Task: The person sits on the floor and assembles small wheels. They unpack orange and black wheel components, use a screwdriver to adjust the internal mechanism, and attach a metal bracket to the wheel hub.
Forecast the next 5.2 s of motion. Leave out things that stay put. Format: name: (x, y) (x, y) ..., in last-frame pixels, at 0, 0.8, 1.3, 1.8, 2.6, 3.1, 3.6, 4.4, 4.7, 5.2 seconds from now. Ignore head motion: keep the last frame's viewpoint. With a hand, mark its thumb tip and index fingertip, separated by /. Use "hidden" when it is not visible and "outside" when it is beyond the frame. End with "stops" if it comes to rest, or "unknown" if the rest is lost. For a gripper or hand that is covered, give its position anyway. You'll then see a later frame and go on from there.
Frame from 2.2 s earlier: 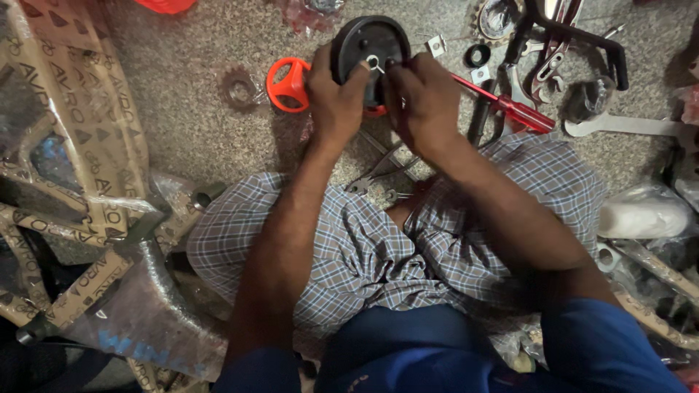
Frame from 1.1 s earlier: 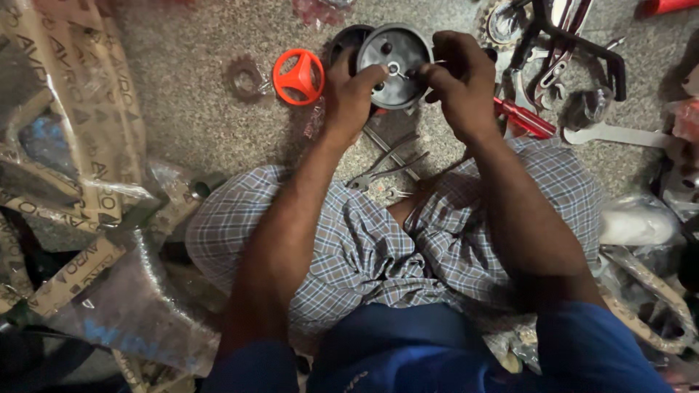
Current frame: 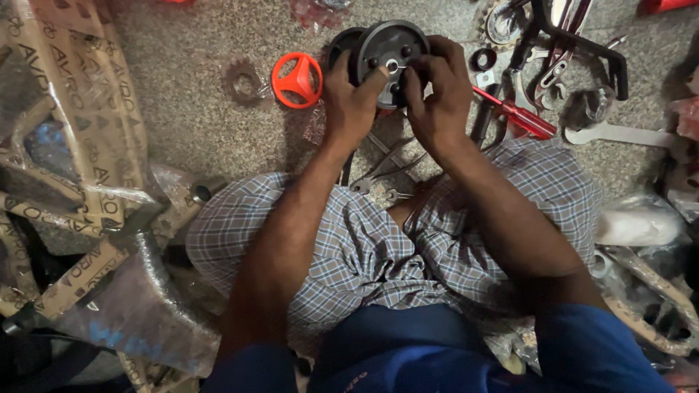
black wheel with metal bracket: (392, 66) (393, 64) (392, 72) (399, 81) (382, 70) (397, 125) (397, 139) (406, 117) (413, 114) (414, 137)
metal pliers: (380, 169) (380, 169) (380, 169) (380, 169) (380, 169) (411, 171) (449, 173) (422, 158) (455, 175) (484, 90)
left hand: (383, 69)/(374, 59) (383, 72)/(378, 56) (384, 76)/(378, 48) (389, 84)/(385, 47) (382, 78)/(359, 25) (396, 130)/(397, 69) (394, 144)/(400, 88) (403, 122)/(393, 66) (409, 123)/(408, 65) (409, 143)/(422, 93)
right hand: (408, 70)/(416, 60) (413, 67)/(425, 37) (404, 74)/(416, 29) (414, 86)/(422, 31) (448, 63)/(445, 61) (371, 178)/(365, 163) (447, 157)/(441, 138) (421, 129)/(425, 124) (448, 151)/(449, 134) (451, 117)/(461, 101)

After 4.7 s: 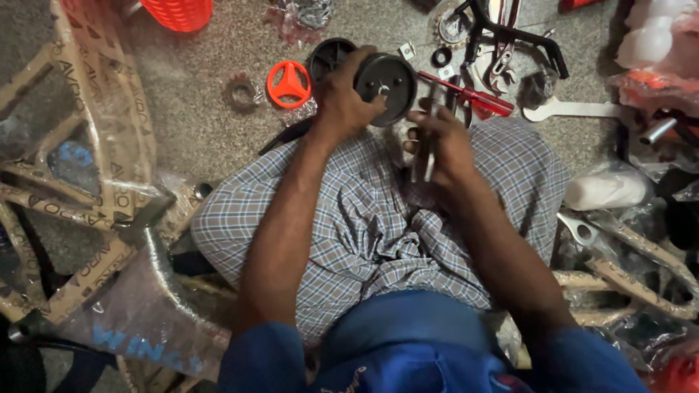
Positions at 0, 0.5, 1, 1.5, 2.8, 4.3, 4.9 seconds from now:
black wheel with metal bracket: (384, 90) (389, 113) (392, 103) (392, 106) (385, 115) (388, 95) (392, 87)
metal pliers: (428, 133) (437, 55) (416, 60) (412, 59) (418, 121) (418, 107) (412, 120)
left hand: (383, 98)/(374, 48) (386, 118)/(391, 76) (384, 107)/(384, 68) (389, 113)/(389, 73) (386, 120)/(383, 82) (388, 101)/(380, 54) (386, 103)/(382, 54)
right hand: (420, 119)/(419, 107) (417, 88)/(423, 77) (408, 83)/(409, 73) (406, 87)/(403, 70) (435, 142)/(422, 115) (437, 120)/(421, 99) (436, 134)/(422, 124)

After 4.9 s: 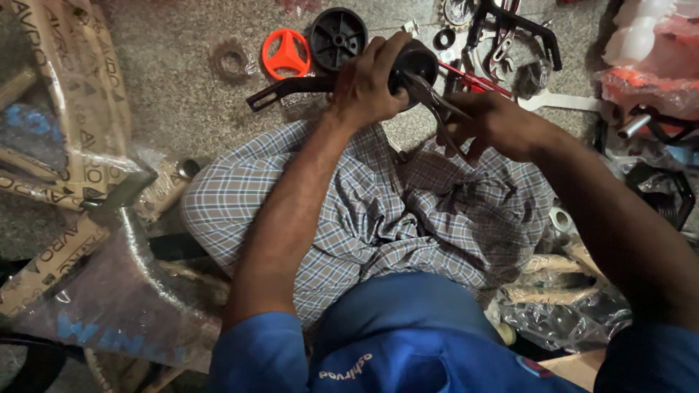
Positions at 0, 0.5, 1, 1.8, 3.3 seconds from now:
black wheel with metal bracket: (408, 72) (408, 78) (401, 77) (401, 71) (361, 35)
metal pliers: (436, 105) (431, 101) (446, 86) (429, 96) (380, 131)
orange three-spoke hub cap: (366, 52) (366, 52) hidden hidden (413, 63)
left hand: (399, 89)/(403, 36) (402, 93)/(408, 42) (397, 82)/(400, 33) (391, 81)/(402, 37) (331, 2)/outside
right hand: (454, 121)/(437, 112) (448, 126)/(441, 112) (485, 109)/(451, 75) (442, 114)/(430, 102) (427, 69)/(423, 65)

